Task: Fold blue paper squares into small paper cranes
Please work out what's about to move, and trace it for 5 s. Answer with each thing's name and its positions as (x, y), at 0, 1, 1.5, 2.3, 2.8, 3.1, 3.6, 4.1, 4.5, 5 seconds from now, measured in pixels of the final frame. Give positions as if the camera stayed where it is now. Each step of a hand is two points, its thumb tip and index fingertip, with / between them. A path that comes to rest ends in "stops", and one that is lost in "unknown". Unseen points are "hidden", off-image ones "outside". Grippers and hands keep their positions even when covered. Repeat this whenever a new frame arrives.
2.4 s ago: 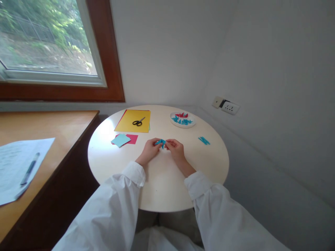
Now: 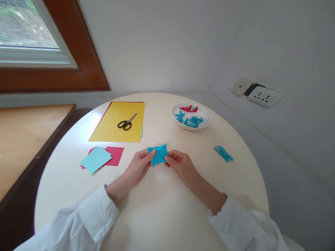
left hand: (156, 150)/(159, 157) (156, 152)/(158, 157) (159, 157)/(152, 152) (158, 156)/(158, 157) stops
right hand: (163, 157)/(162, 157) (167, 155)/(167, 153) (168, 154)/(170, 151) (167, 156)/(167, 154) (168, 155)/(167, 157) (168, 157)/(167, 157) stops

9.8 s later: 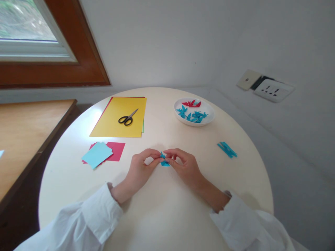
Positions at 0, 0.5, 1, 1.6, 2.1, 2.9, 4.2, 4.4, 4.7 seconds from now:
folded blue paper square: (164, 160) (164, 161) (164, 163) (163, 164) (160, 157) (162, 153) (162, 153) (164, 153) (165, 156)
left hand: (162, 159)/(161, 157) (163, 159)/(163, 158) (165, 159)/(163, 161) (166, 159)/(164, 162) (160, 152)/(157, 155) (164, 154)/(163, 151) (162, 155)/(158, 148) (163, 154)/(158, 147) (163, 156)/(162, 150)

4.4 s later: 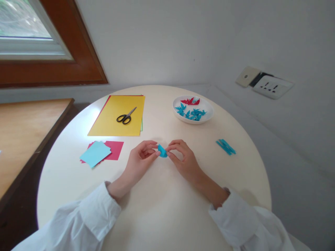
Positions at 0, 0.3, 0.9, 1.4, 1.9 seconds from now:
left hand: (162, 152)/(157, 145) (162, 154)/(160, 148) (161, 156)/(158, 153) stops

